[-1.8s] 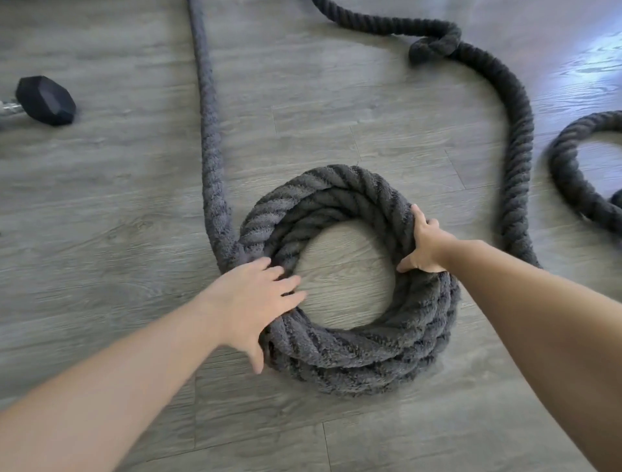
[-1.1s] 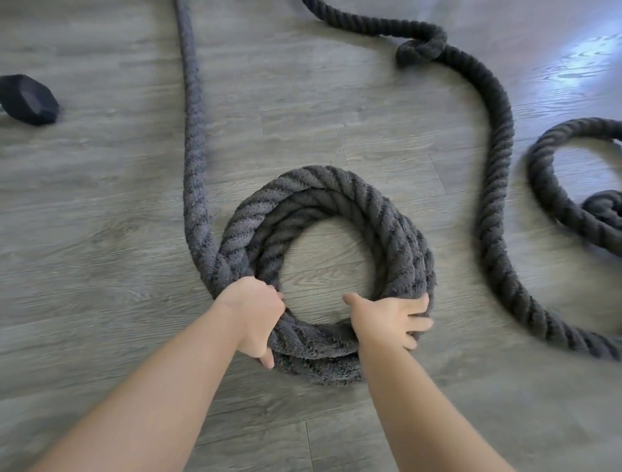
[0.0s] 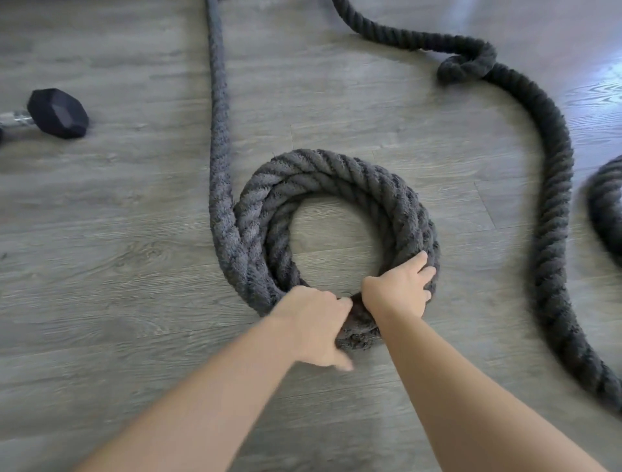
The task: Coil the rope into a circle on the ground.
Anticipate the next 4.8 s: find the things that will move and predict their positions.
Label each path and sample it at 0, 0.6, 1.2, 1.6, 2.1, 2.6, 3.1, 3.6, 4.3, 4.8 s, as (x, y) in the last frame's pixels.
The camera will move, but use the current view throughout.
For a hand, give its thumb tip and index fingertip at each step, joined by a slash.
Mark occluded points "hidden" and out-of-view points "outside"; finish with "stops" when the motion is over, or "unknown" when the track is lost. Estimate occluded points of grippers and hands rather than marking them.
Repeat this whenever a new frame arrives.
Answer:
thick dark gray battle rope: (311, 185) (309, 161) (300, 146) (295, 121) (295, 107) (297, 115) (291, 99) (288, 86) (284, 72) (273, 61)
left hand: (350, 359)/(333, 308) (312, 298)/(298, 276) (321, 279)/(318, 274) (354, 239)/(345, 232) (375, 215)/(351, 203) (283, 136)/(250, 142) (250, 121)/(230, 145) (280, 174)/(268, 147) (294, 158)/(292, 152) (310, 163)/(312, 115)
right hand: (376, 282)/(426, 255) (361, 257)/(426, 242) (356, 242)/(413, 215) (361, 199)/(399, 158) (361, 175)/(395, 132) (369, 197)/(405, 171) (364, 180)/(393, 153) (361, 151)/(377, 119) (333, 134)/(384, 104) (324, 121)/(336, 103)

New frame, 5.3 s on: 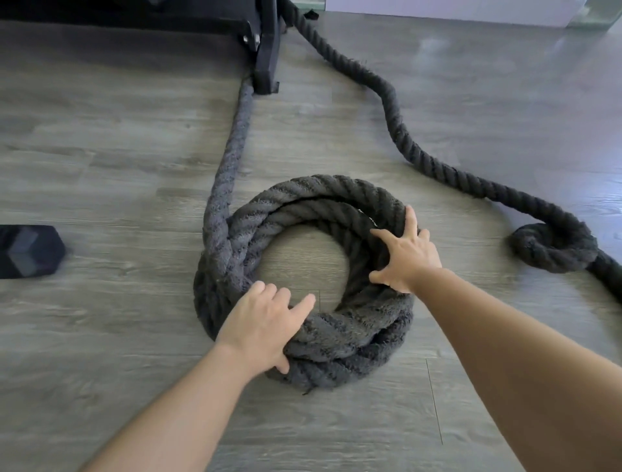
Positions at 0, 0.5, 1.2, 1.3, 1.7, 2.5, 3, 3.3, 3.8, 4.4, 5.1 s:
thick dark gray battle rope: (301, 212) (292, 188) (309, 178) (307, 180) (299, 172) (296, 137) (299, 127) (301, 131) (302, 125) (295, 110) (279, 100)
left hand: (281, 379)/(299, 296) (341, 350)/(327, 286) (353, 335)/(332, 276) (343, 328)/(334, 262) (291, 289)/(295, 235) (267, 211)/(279, 185) (319, 197)/(310, 182) (249, 121)/(223, 147) (238, 104)/(241, 107) (336, 177)/(327, 144) (318, 160)/(301, 131)
right hand: (370, 274)/(371, 228) (361, 222)/(352, 178) (365, 258)/(400, 251) (366, 257)/(399, 247) (349, 211)/(377, 203) (334, 172)/(373, 147) (345, 154)/(367, 118) (347, 151)/(364, 113) (345, 142)/(354, 104) (333, 113)/(341, 78) (323, 106)/(360, 114)

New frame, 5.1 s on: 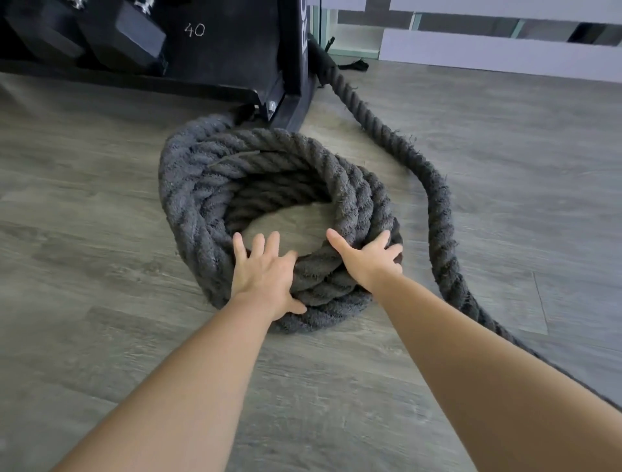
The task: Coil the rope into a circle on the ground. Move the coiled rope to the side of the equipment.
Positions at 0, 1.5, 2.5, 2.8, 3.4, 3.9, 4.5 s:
thick dark gray battle rope: (277, 195) (299, 199) stops

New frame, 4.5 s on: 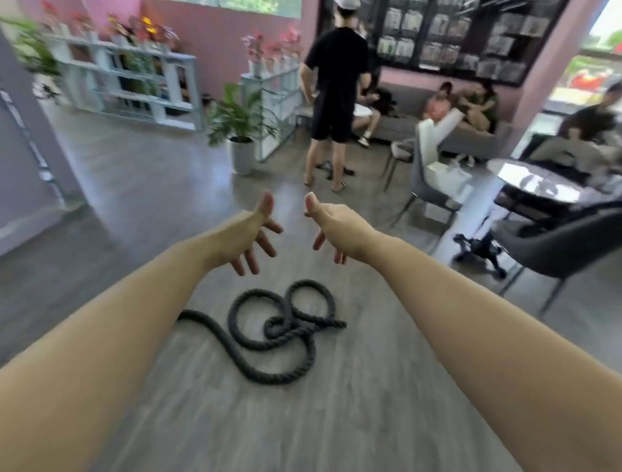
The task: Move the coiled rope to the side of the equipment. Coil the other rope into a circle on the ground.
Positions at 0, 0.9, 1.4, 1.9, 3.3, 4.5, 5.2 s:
thick dark gray battle rope: (277, 333) (277, 333) (277, 333) (277, 333) (277, 333) (284, 332) (290, 343)
left hand: (290, 197)/(295, 234) (456, 177)/(440, 205) (409, 168)/(393, 191) (400, 221)/(379, 234) (343, 290)/(333, 298) (333, 323)/(323, 334) (347, 372)/(335, 365)
right hand: (314, 198)/(313, 218) (455, 180)/(443, 202) (402, 171)/(394, 186) (388, 220)/(378, 226) (339, 289)/(336, 294) (349, 333)/(339, 332) (352, 345)/(345, 340)

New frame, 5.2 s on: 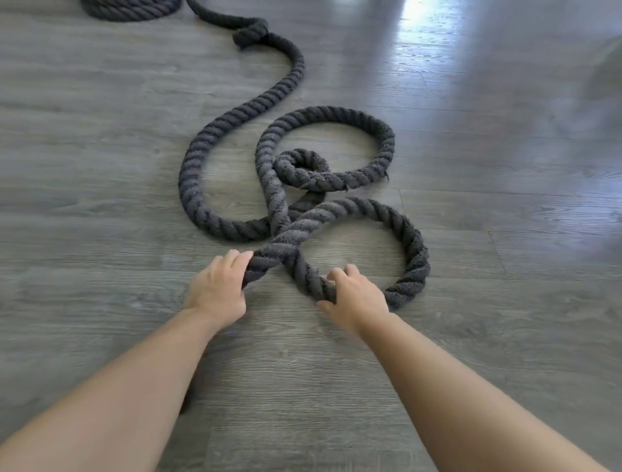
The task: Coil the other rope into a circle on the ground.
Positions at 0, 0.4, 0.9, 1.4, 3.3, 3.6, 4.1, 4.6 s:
left hand: (240, 293)/(248, 257) (249, 287)/(270, 281) (300, 222)/(321, 210) (302, 308)/(293, 254) (301, 346)/(278, 354) (308, 340)/(276, 337) (286, 379)/(269, 306) (277, 355)/(300, 269)
right hand: (320, 297)/(331, 280) (326, 243)/(372, 246) (311, 243)/(349, 246) (400, 292)/(419, 304) (280, 295)/(324, 265) (286, 315)/(302, 272) (288, 336)/(276, 283) (304, 337)/(279, 274)

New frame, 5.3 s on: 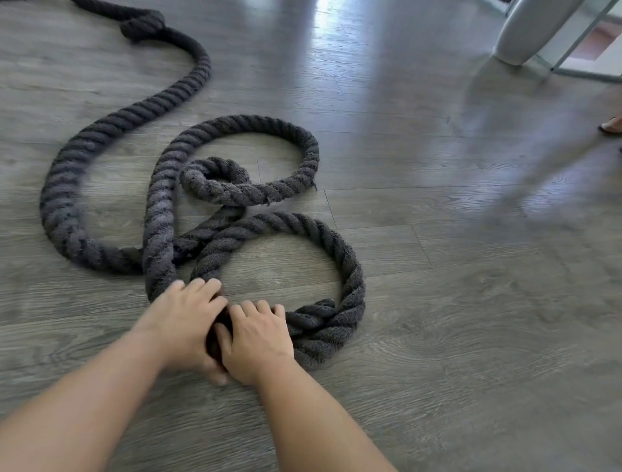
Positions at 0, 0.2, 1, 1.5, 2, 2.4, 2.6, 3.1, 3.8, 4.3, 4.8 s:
thick dark gray battle rope: (214, 195) (212, 194) (172, 234) (176, 246) (182, 256) (180, 275) (167, 287) (175, 292) (182, 281) (175, 288) (150, 327)
left hand: (221, 375)/(213, 315) (197, 381)/(220, 299) (248, 420)/(236, 344) (239, 390)/(222, 344) (206, 409)/(235, 308) (267, 418)/(230, 360) (276, 416)/(232, 362) (170, 320)/(143, 298) (126, 284)/(108, 265) (57, 349)/(14, 361) outside
right hand: (221, 323)/(237, 321) (221, 332)/(238, 329) (268, 327)/(334, 298) (300, 319)/(336, 266) (318, 314)/(321, 257) (299, 304)/(352, 273) (295, 312)/(337, 274) (310, 316)/(332, 268) (328, 318)/(329, 263) (330, 307)/(333, 263) (346, 309)/(327, 260)

